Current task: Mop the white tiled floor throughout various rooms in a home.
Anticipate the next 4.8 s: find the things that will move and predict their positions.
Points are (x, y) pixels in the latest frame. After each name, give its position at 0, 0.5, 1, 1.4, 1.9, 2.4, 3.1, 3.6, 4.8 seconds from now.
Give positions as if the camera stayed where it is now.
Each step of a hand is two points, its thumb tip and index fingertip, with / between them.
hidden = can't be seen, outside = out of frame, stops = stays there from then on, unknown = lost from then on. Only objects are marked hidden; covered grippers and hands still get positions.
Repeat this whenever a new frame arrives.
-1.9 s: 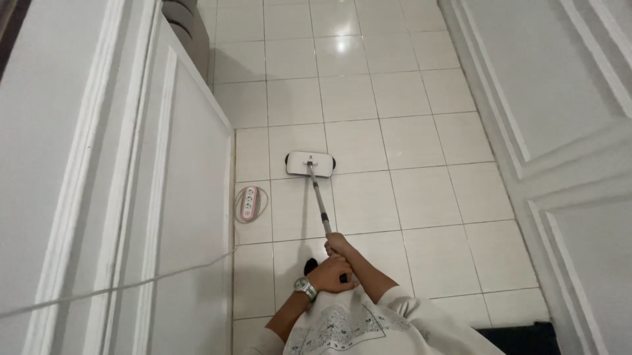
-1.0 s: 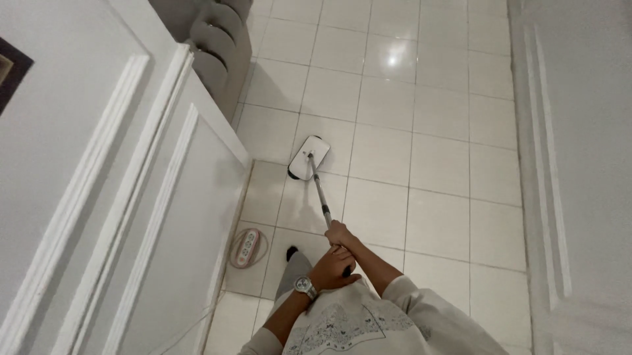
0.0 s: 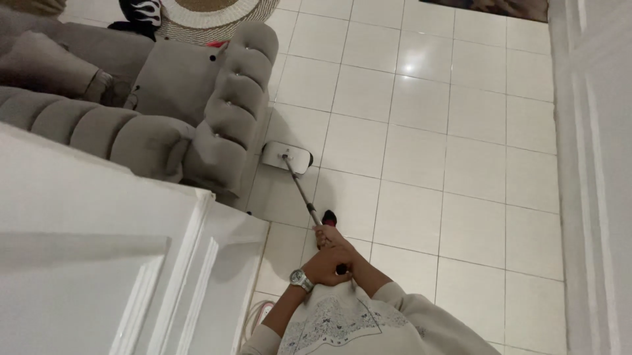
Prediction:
white flat sweeper mop with metal handle: (289, 166) (302, 97) (294, 45) (289, 1) outside outside outside outside outside
left hand: (351, 276)/(350, 270) (351, 177)/(352, 172) (330, 110)/(328, 109) (313, 52)/(314, 49) outside outside outside outside outside
right hand: (313, 233)/(320, 236) (320, 159)/(326, 161) (307, 110)/(313, 113) (299, 69)/(304, 72) (300, 30)/(305, 32) outside outside outside outside

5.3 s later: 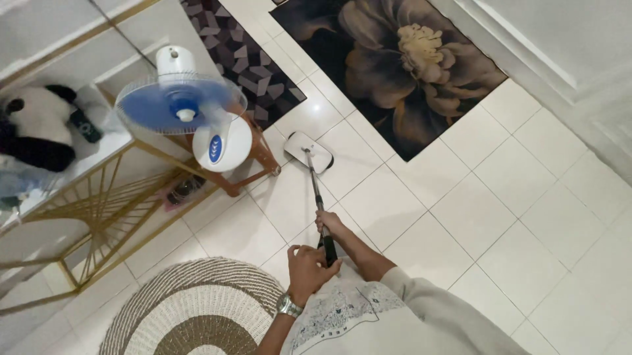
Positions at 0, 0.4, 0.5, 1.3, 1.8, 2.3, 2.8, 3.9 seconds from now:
white flat sweeper mop with metal handle: (310, 160) (337, 130) (345, 127) (423, 132) (458, 115) (509, 117) (535, 95) (617, 54)
left hand: (341, 263)/(324, 271) (350, 211)/(350, 198) (347, 199)/(348, 184) (376, 143)/(380, 134) (450, 89)/(443, 94) (475, 100)/(467, 100) (509, 88)/(505, 85) (580, 38)/(586, 39)
right hand: (316, 213)/(318, 219) (333, 176)/(334, 183) (333, 171)/(334, 178) (375, 159)/(373, 158) (419, 129)/(416, 131) (435, 130)/(432, 132) (458, 122)/(455, 125) (537, 79)/(535, 78)

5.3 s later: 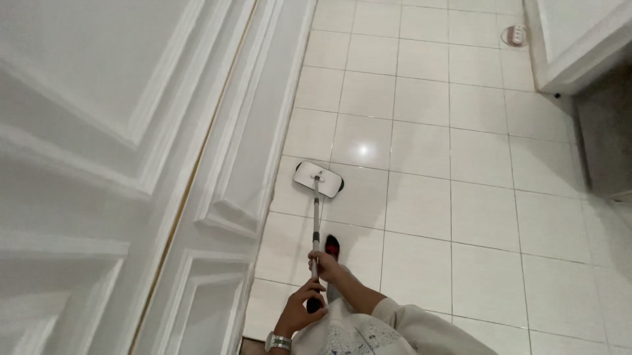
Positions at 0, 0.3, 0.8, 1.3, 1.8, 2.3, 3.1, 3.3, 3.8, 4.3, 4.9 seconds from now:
white flat sweeper mop with metal handle: (317, 185) (322, 144) (331, 84) (328, 39) (331, 5) outside outside outside outside outside outside
left hand: (325, 311)/(321, 304) (324, 248)/(322, 244) (331, 158)/(328, 156) (329, 87)/(328, 86) (326, 48)/(325, 46) (347, 13)/(346, 10) outside outside outside outside outside
right hand: (311, 251)/(310, 254) (311, 210)/(308, 214) (326, 145)/(319, 153) (323, 93)/(318, 99) (320, 67)/(316, 69) (338, 27)/(335, 31) (341, 13)/(338, 16) (340, 5)/(336, 8) outside outside outside

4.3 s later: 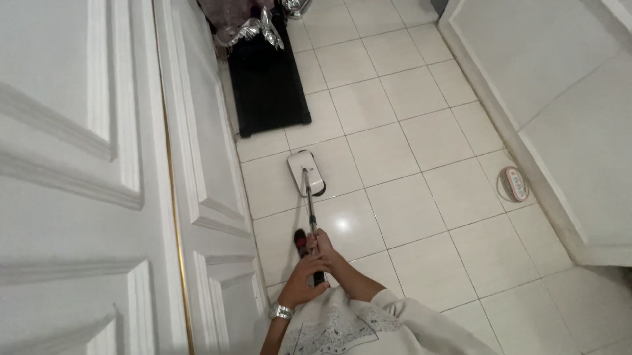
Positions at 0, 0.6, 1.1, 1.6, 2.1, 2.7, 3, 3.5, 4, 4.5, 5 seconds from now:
white flat sweeper mop with metal handle: (307, 181) (325, 113) (333, 71) (329, 24) outside outside outside outside outside outside outside
left hand: (328, 285)/(328, 272) (315, 188)/(315, 178) (332, 142)/(333, 132) (353, 70)/(352, 67) outside outside outside outside outside outside outside
right hand: (312, 232)/(310, 235) (315, 174)/(313, 178) (327, 144)/(329, 150) (337, 97)/(341, 100) (325, 43)/(331, 49) (318, 1)/(317, 2) outside outside outside outside outside

